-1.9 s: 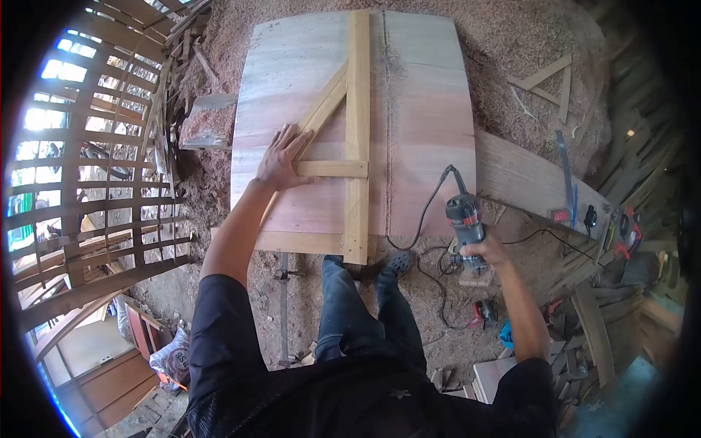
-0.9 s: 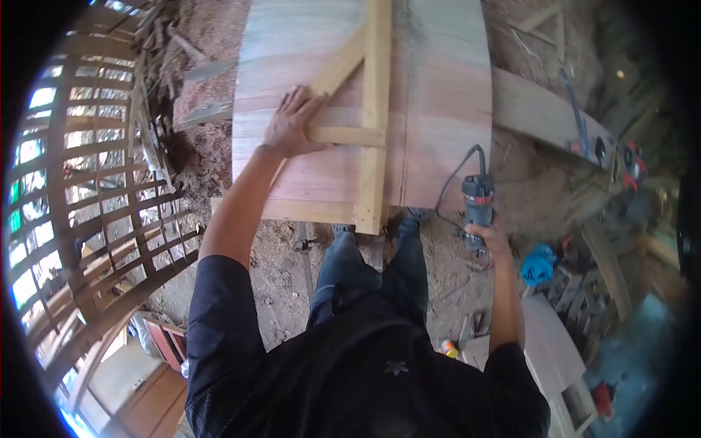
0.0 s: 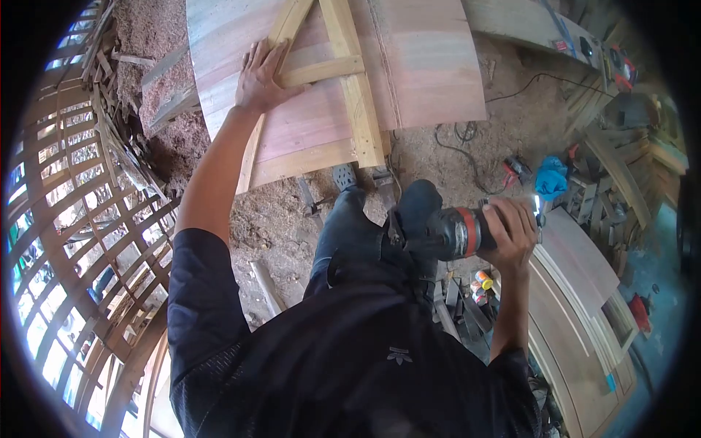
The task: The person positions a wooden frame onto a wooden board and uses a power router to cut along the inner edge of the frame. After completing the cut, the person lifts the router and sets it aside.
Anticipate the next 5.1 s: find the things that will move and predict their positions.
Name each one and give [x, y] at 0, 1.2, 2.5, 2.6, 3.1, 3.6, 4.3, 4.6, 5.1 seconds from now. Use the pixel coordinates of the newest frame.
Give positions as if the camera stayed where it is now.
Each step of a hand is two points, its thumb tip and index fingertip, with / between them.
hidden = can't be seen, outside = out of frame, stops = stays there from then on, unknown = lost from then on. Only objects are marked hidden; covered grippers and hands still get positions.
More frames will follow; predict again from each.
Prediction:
grey and orange corded trim router: [473, 231] [422, 248] [365, 259] [364, 258] [350, 265] [329, 270] [305, 258] [324, 252] [342, 294]
triangular wooden guide frame: [325, 70] [320, 64] [250, 86] [250, 85] [247, 86] [247, 87] [244, 90] [231, 103] [231, 103]
left hand: [305, 86]/[287, 39] [304, 85]/[284, 38] [232, 112]/[219, 91] [230, 111]/[216, 91] [229, 113]/[214, 91] [227, 114]/[212, 92] [225, 113]/[208, 92] [232, 166]/[215, 138] [333, 252]/[344, 237]
right hand: [485, 229]/[487, 207] [425, 260]/[428, 238] [367, 268]/[370, 247] [366, 269]/[369, 248] [358, 271]/[351, 250] [339, 279]/[326, 256] [303, 261]/[311, 236] [323, 258]/[323, 235] [344, 288]/[344, 274]

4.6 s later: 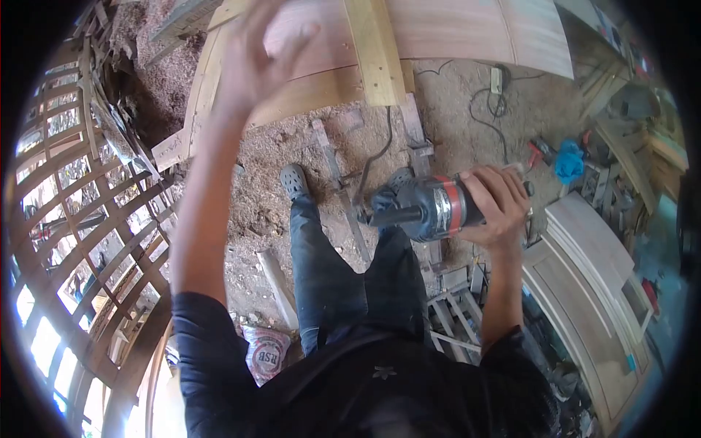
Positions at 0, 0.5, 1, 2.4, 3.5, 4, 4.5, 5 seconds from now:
grey and orange corded trim router: [458, 205] [485, 270] [541, 321] [548, 279] [529, 179] [526, 156] [520, 155] [512, 146]
triangular wooden guide frame: [323, 22] [323, 22] [323, 22] [323, 22] outside outside outside outside
left hand: [318, 41]/outside [429, 217]/[448, 193] [562, 166]/[556, 158] [540, 308]/[560, 316] outside outside [289, 0]/outside outside
right hand: [448, 217]/[465, 175] [479, 262]/[497, 236] [537, 306]/[552, 298] [525, 234]/[560, 254] [473, 149]/[544, 122] [473, 132]/[531, 107] [464, 137]/[519, 101] [456, 130]/[517, 98]

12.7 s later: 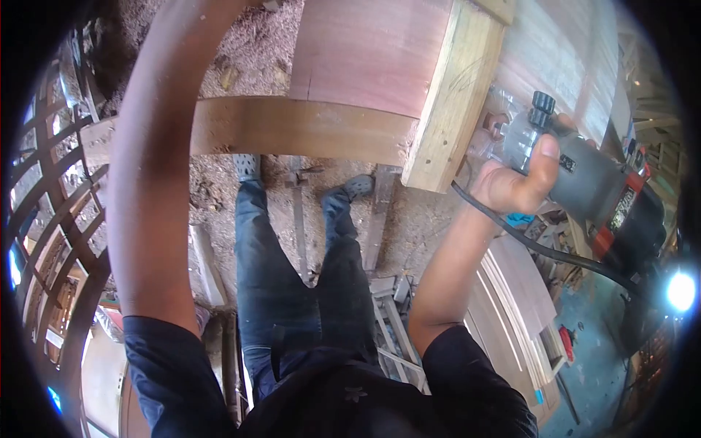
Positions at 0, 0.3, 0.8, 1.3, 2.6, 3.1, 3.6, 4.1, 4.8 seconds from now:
grey and orange corded trim router: [586, 186] [590, 183] [594, 170] [600, 158] [619, 128] [616, 124] [614, 115] [622, 95] [611, 65]
right hand: [541, 139]/[565, 120] [551, 137]/[579, 125] [554, 123]/[576, 115] [560, 111]/[571, 106] [570, 78]/[590, 77] [570, 74]/[589, 76] [576, 68]/[589, 66] [577, 46]/[598, 50] [563, 18]/[590, 30]

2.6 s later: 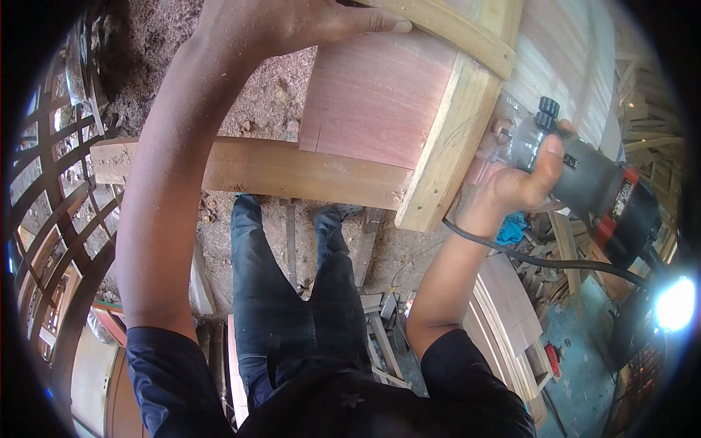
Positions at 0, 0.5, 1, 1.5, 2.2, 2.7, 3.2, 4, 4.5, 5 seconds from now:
grey and orange corded trim router: [588, 183] [586, 179] [585, 171] [596, 153] [590, 125] [591, 140] [592, 138] [595, 117] [605, 103] [606, 94]
triangular wooden guide frame: [444, 22] [444, 22] [444, 22] [444, 22] [444, 22] [444, 46] [453, 46] stops
left hand: [387, 23]/outside [387, 33]/outside [392, 36]/outside [392, 32]/outside [391, 33]/outside [414, 57]/outside [439, 62]/outside [417, 32]/outside [427, 32]/outside [440, 39]/outside
right hand: [546, 140]/[569, 132] [547, 136]/[568, 132] [554, 130]/[569, 122] [558, 109]/[580, 109] [550, 82]/[577, 89] [562, 99]/[588, 108] [564, 98]/[585, 104] [562, 74]/[580, 80] [569, 60]/[581, 67] [569, 50]/[585, 60]

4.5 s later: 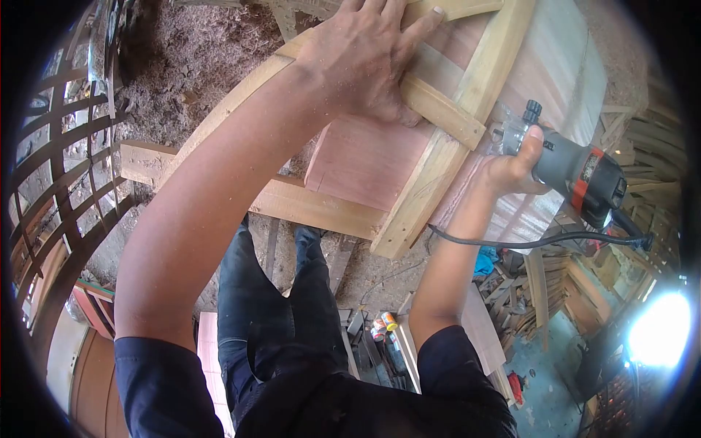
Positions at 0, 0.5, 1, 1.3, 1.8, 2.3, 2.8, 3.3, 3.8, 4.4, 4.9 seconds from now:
grey and orange corded trim router: [563, 165] [567, 157] [571, 144] [574, 137] [575, 136] [578, 126] [581, 117] [584, 108] [586, 97] [588, 87] [590, 80]
left hand: [417, 99]/outside [425, 107]/outside [433, 115]/outside [434, 111]/outside [441, 112]/outside [441, 111]/outside unknown
right hand: [535, 128]/[549, 132] [539, 119]/[555, 126] [545, 108]/[560, 117] [548, 100]/[564, 114] [548, 97]/[566, 112] [549, 90]/[570, 104] [551, 81]/[572, 95] [555, 72]/[573, 87] [558, 62]/[577, 80] [561, 54]/[577, 70] [561, 46]/[579, 64]

